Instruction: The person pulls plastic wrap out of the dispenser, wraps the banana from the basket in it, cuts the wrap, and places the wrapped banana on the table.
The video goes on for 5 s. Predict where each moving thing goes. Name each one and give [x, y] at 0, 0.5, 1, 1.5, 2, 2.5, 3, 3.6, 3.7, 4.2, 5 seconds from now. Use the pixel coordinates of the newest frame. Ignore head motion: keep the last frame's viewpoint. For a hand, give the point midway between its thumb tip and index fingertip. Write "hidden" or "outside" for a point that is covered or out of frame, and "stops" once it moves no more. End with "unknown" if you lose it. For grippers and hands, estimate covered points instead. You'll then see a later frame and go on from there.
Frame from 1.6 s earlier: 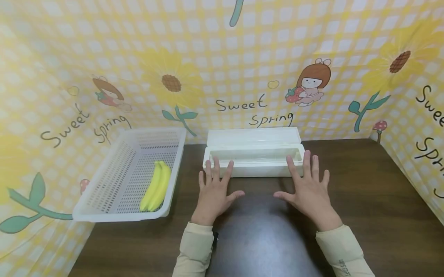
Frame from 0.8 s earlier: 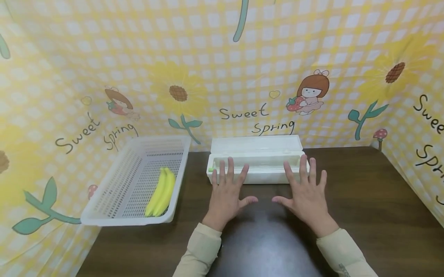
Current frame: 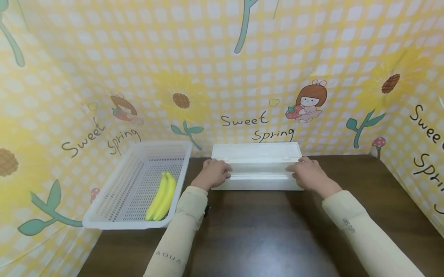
clear plastic wrap: [258, 168] [259, 167] [259, 165] [260, 162] [260, 162] [258, 161] [257, 162] [258, 163] [258, 163] [257, 161] [259, 156]
left hand: [224, 172] [223, 174] [222, 165] [221, 159] [223, 159] [225, 159] [221, 164] [217, 167] [216, 167] [212, 161] [211, 152]
right hand: [281, 173] [282, 173] [285, 164] [284, 156] [281, 155] [276, 158] [281, 161] [284, 164] [285, 164] [287, 159] [290, 151]

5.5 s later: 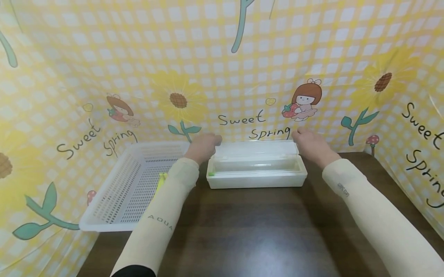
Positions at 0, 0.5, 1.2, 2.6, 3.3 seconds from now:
clear plastic wrap: [257, 151] [257, 146] [256, 142] [255, 132] [256, 126]
left hand: [208, 146] [207, 136] [205, 128] [200, 111] [195, 99]
right hand: [288, 142] [292, 131] [293, 120] [297, 101] [302, 90]

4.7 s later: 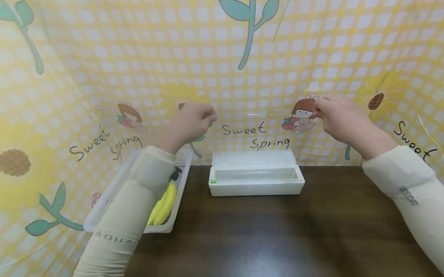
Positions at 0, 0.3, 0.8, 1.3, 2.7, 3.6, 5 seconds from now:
clear plastic wrap: [262, 142] [264, 151] [267, 177] [266, 212] [260, 230] [259, 225] [259, 231]
left hand: [208, 121] [216, 138] [222, 196] [213, 246] [214, 271] [218, 251] [212, 260]
right hand: [309, 116] [313, 128] [322, 163] [329, 229] outside [284, 250] [283, 176]

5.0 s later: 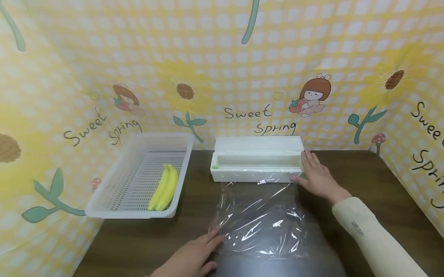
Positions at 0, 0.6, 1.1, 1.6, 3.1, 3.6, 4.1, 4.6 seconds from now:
yellow banana bunch: [165, 188] [165, 188] [165, 189] hidden [175, 157] [175, 151] [185, 145] [206, 147]
left hand: [214, 248] [175, 178] [162, 185] unknown

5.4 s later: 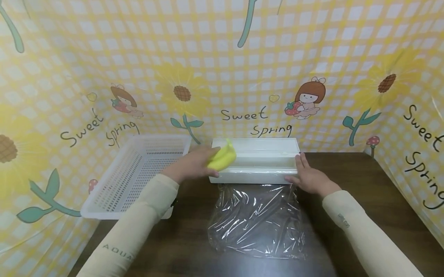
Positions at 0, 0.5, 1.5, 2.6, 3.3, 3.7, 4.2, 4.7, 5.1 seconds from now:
yellow banana bunch: [221, 158] [238, 168] [266, 202] [265, 205] [259, 206] [258, 205] [258, 205] [259, 218] [259, 226]
left hand: [214, 161] [230, 171] [256, 203] [255, 207] [240, 201] [218, 226] [212, 242] [209, 251] [207, 244]
right hand: [282, 166] [284, 165] [285, 164] [286, 174] [284, 168] [291, 207] [292, 251] [298, 260] [299, 251]

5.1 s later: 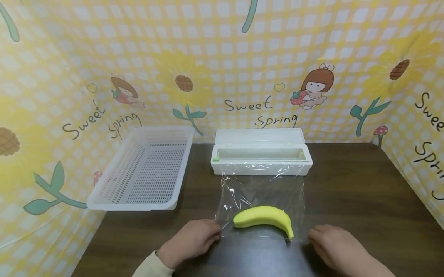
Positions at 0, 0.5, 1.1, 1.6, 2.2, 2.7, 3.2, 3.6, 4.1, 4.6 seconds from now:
yellow banana bunch: [264, 218] [262, 203] [259, 194] [259, 194] [259, 194] [259, 194] [259, 194] [257, 193] [259, 191] [260, 181]
clear plastic wrap: [263, 205] [264, 198] [264, 195] [263, 189] [259, 188] [259, 188] [261, 189] [259, 187] [260, 185] [260, 178]
left hand: [212, 236] [212, 226] [212, 218] [215, 192] [217, 188] [218, 192] [225, 180] [235, 189] [234, 187] [232, 177]
right hand: [304, 242] [307, 228] [308, 220] [300, 190] [286, 187] [284, 192] [286, 175] [267, 184] [269, 181] [269, 174]

